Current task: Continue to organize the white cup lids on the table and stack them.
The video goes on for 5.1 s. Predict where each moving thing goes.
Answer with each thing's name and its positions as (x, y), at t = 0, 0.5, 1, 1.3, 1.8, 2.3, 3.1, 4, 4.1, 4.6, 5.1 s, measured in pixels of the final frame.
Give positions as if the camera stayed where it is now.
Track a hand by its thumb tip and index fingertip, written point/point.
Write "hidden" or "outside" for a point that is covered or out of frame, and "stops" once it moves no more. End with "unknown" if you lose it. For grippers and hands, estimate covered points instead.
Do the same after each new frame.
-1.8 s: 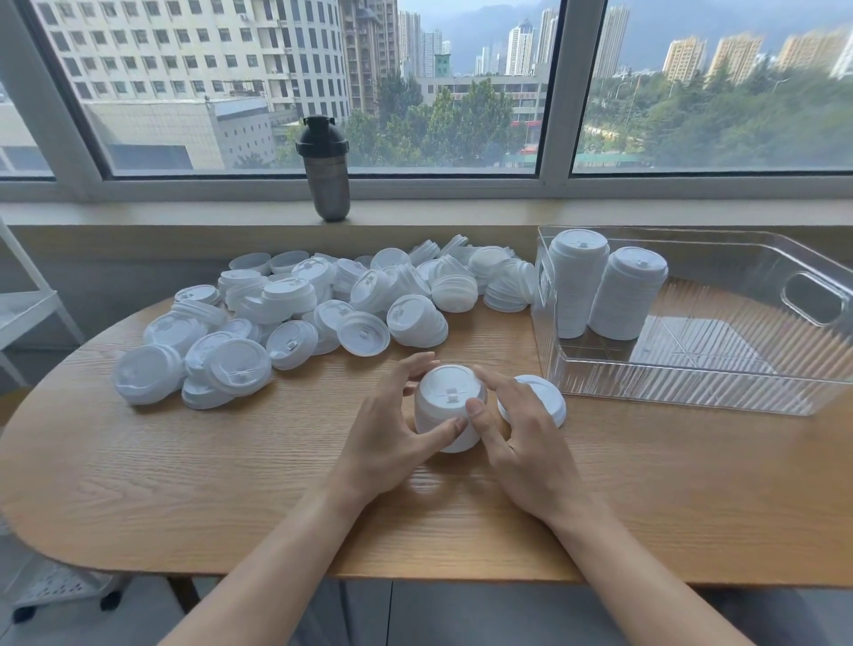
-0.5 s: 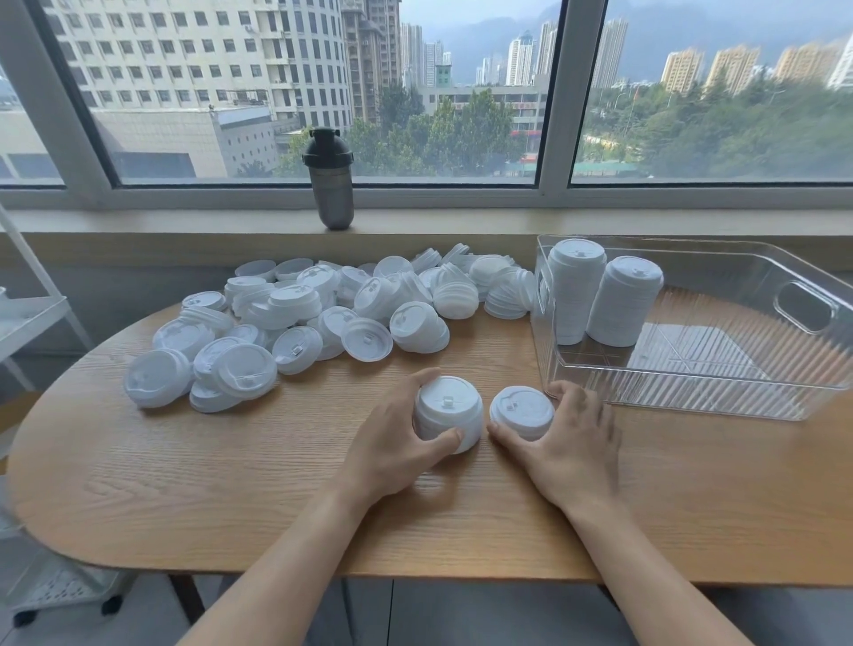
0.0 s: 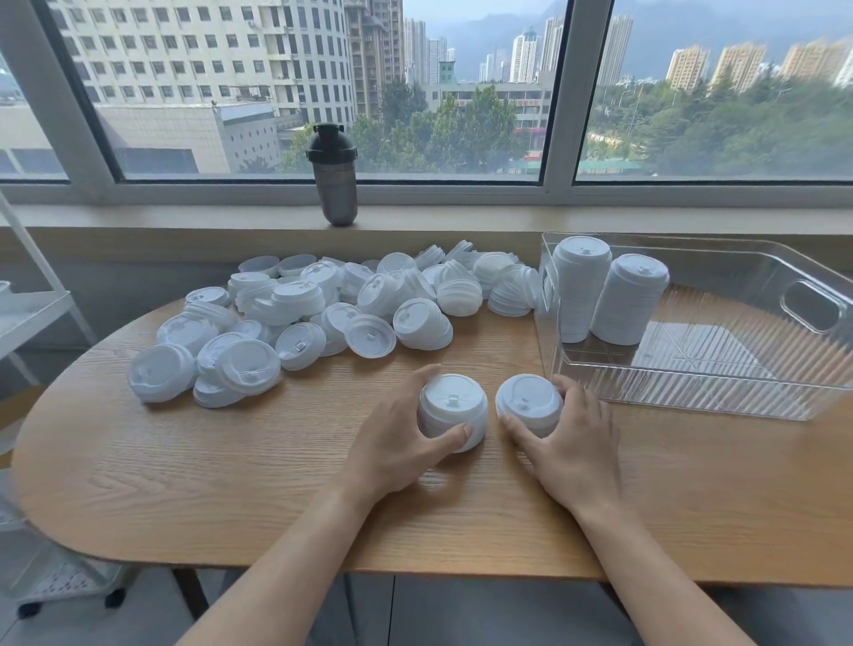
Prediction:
stack of white cup lids: (453, 410) (465, 430) (467, 417) (470, 416) (471, 418) (471, 418) (471, 418) (472, 420) (473, 420) (513, 420) (690, 321)
small stack of white cup lids: (529, 402) (471, 392) (465, 392) (470, 399) hidden hidden hidden hidden hidden hidden hidden
white cup lid: hidden (517, 417) (517, 417) (517, 417) (529, 411) (534, 406) (532, 383) (473, 399) (473, 398) hidden hidden
left hand: (470, 429)/(440, 366) (483, 430)/(455, 368) (465, 423)/(445, 370) (467, 433)/(451, 378) (473, 436)/(454, 383) (471, 438)/(455, 383) (473, 428)/(455, 377) (464, 419)/(460, 384) (465, 418)/(461, 384) (464, 410)/(458, 383) (568, 359)/(547, 342)
right hand: (505, 414)/(553, 380) (466, 415)/(488, 365) (474, 412)/(486, 371) (480, 409)/(486, 383) (537, 399)/(541, 392) (516, 420)/(555, 389) (517, 403)/(552, 366) (469, 427)/(482, 378) (466, 430)/(487, 375) (490, 460)/(531, 383) (674, 362)/(719, 293)

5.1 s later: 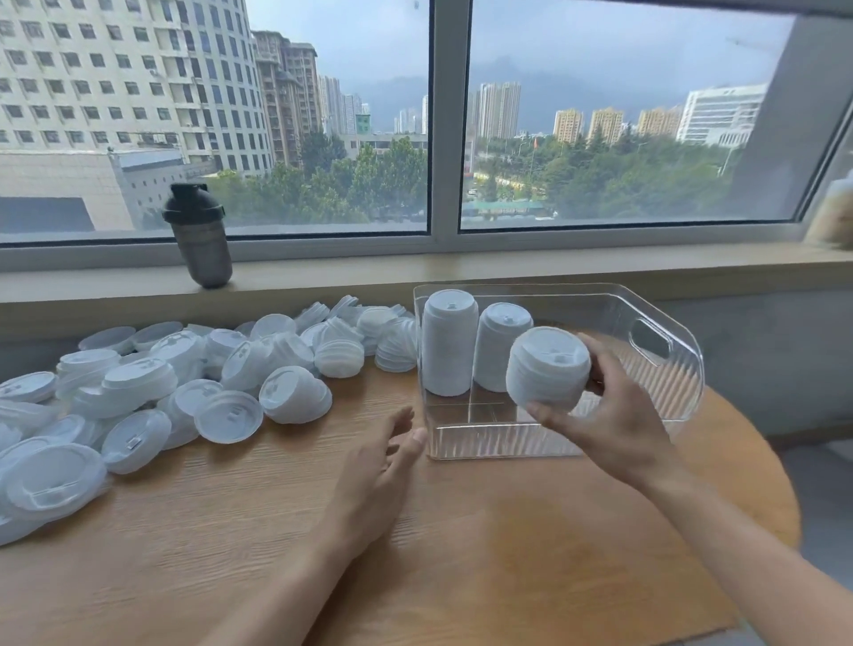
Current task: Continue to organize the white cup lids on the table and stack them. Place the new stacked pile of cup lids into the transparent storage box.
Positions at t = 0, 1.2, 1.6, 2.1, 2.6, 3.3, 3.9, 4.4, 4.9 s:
short stack of white cup lids: (295, 396) (295, 396) (295, 396) (295, 396) (295, 396) (293, 399) (348, 487) (344, 483) (327, 477)
left hand: (428, 426)/(417, 404) (458, 405)/(442, 374) (444, 438)/(420, 403) (278, 499)/(280, 476) (215, 470)/(198, 422) (224, 448)/(212, 407) (299, 539)/(309, 443) (351, 525)/(332, 439) (341, 499)/(300, 441)
right hand: (528, 417)/(562, 344) (544, 392)/(554, 371) (545, 403)/(549, 380) (348, 535)/(344, 496) (279, 457)/(317, 395) (267, 429)/(296, 370) (340, 541)/(362, 434) (370, 513)/(356, 447) (311, 536)/(349, 441)

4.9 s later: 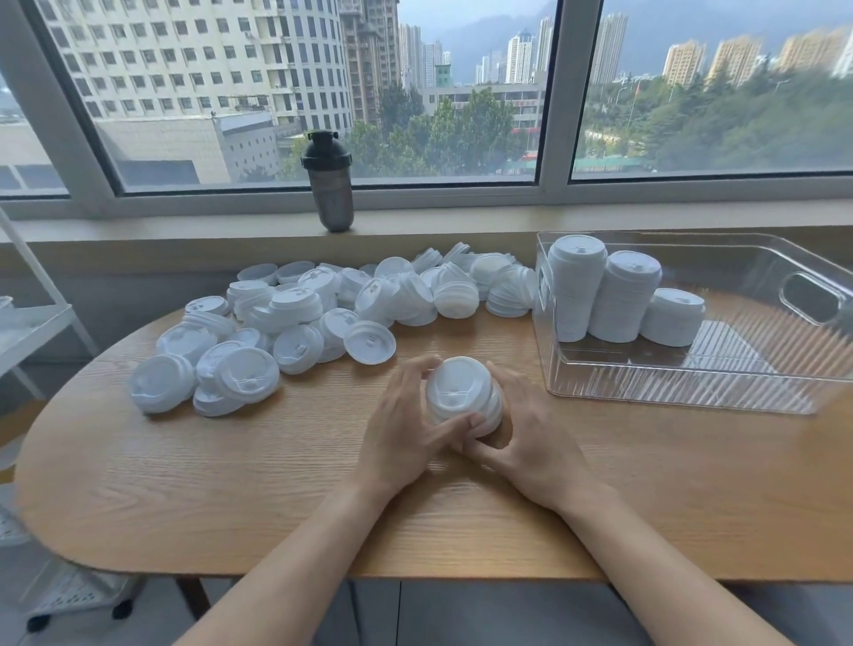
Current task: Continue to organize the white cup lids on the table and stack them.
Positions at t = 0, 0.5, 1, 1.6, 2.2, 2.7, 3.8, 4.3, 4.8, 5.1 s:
short stack of white cup lids: (462, 396) (411, 397) (419, 408) (415, 404) (418, 406) (425, 400) (465, 439) (455, 435) stops
small stack of white cup lids: hidden (478, 394) (476, 394) (466, 386) (466, 386) (466, 386) (466, 386) (466, 386) (465, 379) (468, 379)
small stack of white cup lids: hidden hidden hidden (472, 462) (474, 452) (468, 445) (465, 452) hidden hidden hidden
left hand: (481, 414)/(439, 363) (435, 410)/(393, 370) (440, 410)/(401, 363) (431, 415)/(394, 370) (431, 420)/(401, 372) (446, 421)/(414, 375) (481, 473)/(459, 407) (466, 461)/(447, 405) (462, 459)/(447, 399) (464, 458)/(446, 397)
right hand: (457, 439)/(482, 367) (475, 413)/(505, 365) (466, 422)/(484, 358) (447, 497)/(474, 412) (456, 476)/(484, 404) (463, 475)/(484, 406) (486, 434)/(485, 410) (499, 404)/(499, 366) (463, 398)/(487, 350) (467, 393)/(488, 344)

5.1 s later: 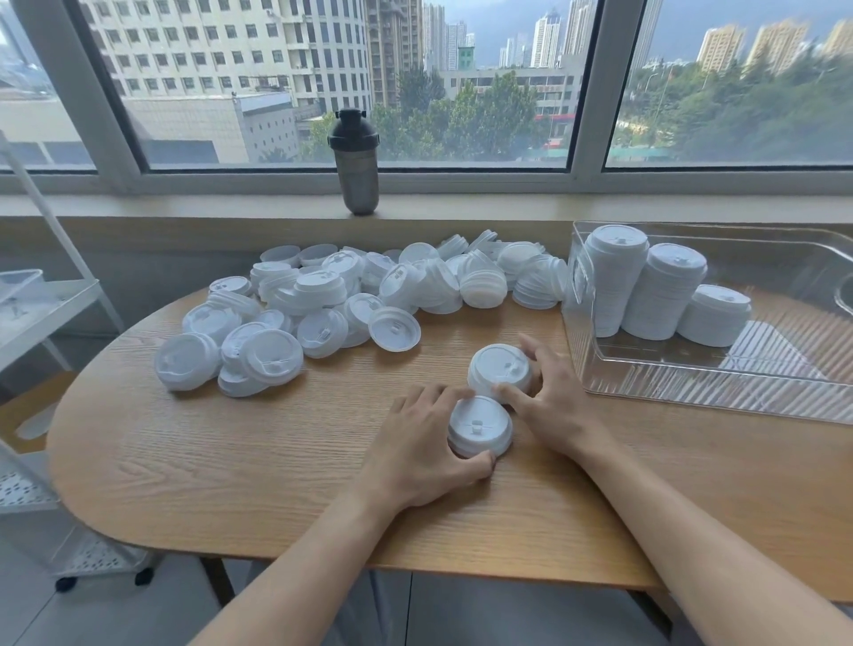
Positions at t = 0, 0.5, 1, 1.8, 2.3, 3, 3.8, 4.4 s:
short stack of white cup lids: (478, 426) (476, 424) (462, 408) (507, 432) (517, 449) (462, 428) (447, 401) (501, 434)
small stack of white cup lids: hidden (523, 369) (541, 439) (530, 464) (518, 463) hidden hidden hidden
left hand: (493, 453)/(474, 389) (488, 447)/(466, 384) (481, 437)/(451, 381) (526, 463)/(497, 397) (543, 485)/(511, 406) (476, 458)/(457, 391) (464, 432)/(434, 371) (508, 464)/(494, 396)
right hand: (495, 386)/(518, 336) (505, 386)/(536, 346) (513, 456)/(555, 415) (552, 450)/(547, 410) (541, 441)/(531, 420) (499, 406)/(548, 350) (499, 464)/(521, 395) (531, 419)/(525, 401)

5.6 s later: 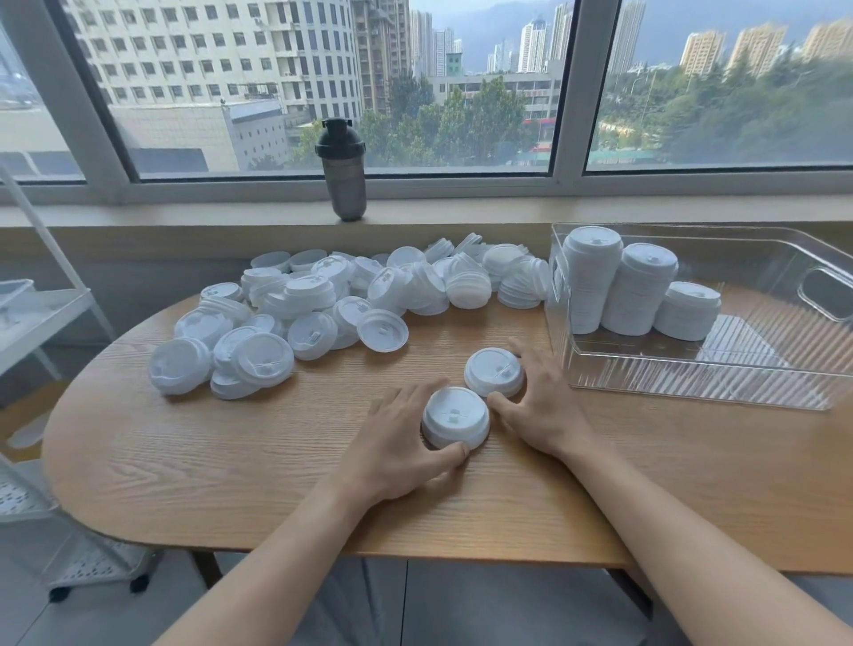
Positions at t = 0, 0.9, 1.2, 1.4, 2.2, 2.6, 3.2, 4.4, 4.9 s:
short stack of white cup lids: (456, 418) (455, 420) (453, 416) (447, 410) (452, 404) (495, 432) (488, 429) (431, 391) (439, 389)
small stack of white cup lids: (493, 373) (489, 373) (489, 373) (491, 378) (491, 378) (491, 378) (491, 378) (491, 395) (492, 418)
small stack of white cup lids: hidden hidden hidden (501, 364) (495, 440) (496, 450) hidden hidden hidden
left hand: (466, 445)/(448, 376) (465, 446)/(448, 382) (460, 442)/(443, 378) (458, 436)/(437, 377) (457, 435)/(436, 373) (489, 459)/(482, 385) (487, 462)/(480, 389) (444, 421)/(416, 362) (451, 420)/(428, 360)
right hand: (489, 394)/(511, 339) (479, 379)/(507, 338) (477, 380)/(500, 348) (484, 376)/(511, 346) (492, 464)/(512, 401) (525, 415)/(514, 389) (517, 410)/(519, 371) (469, 410)/(502, 382) (481, 433)/(503, 400)

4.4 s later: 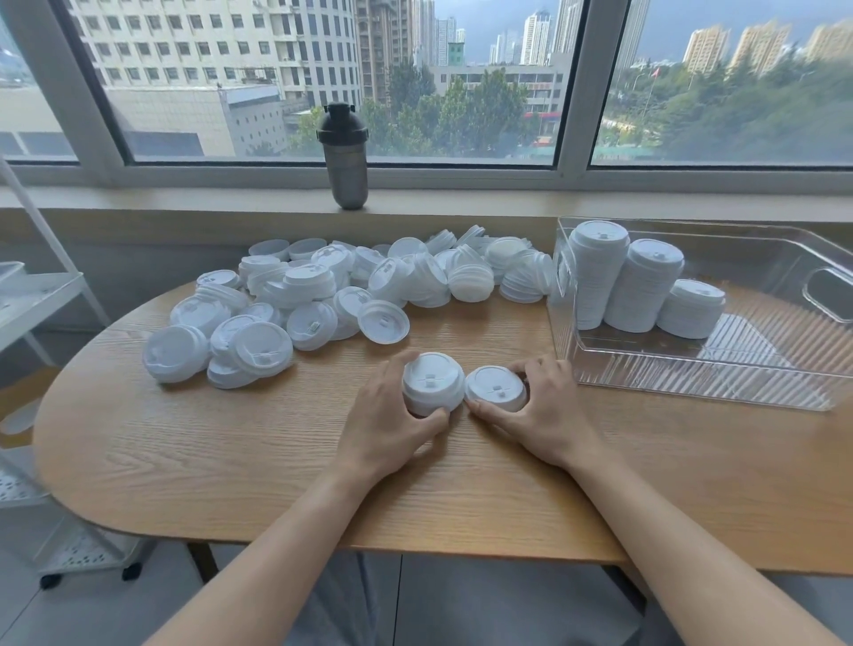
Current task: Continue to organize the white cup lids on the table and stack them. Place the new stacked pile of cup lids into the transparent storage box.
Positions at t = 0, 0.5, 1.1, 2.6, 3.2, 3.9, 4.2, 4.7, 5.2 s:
short stack of white cup lids: (433, 384) (442, 383) (497, 403) (736, 297) (709, 278) stops
small stack of white cup lids: (494, 389) (496, 412) (500, 423) hidden hidden hidden hidden hidden hidden
left hand: (446, 414)/(419, 354) (453, 413)/(431, 352) (511, 433)/(482, 370) (531, 362)/(523, 327) (554, 331)/(542, 325) (556, 334)/(546, 324) (548, 338)/(542, 325) (523, 376)/(518, 363) (353, 381)/(354, 364)
right hand: (473, 404)/(504, 376) (485, 428)/(506, 394) (527, 388)/(515, 369) (696, 333)/(749, 273) (693, 300)/(721, 257) (687, 306)/(714, 267) (687, 308)/(749, 261) (624, 375)/(632, 358) (427, 411)/(428, 376)

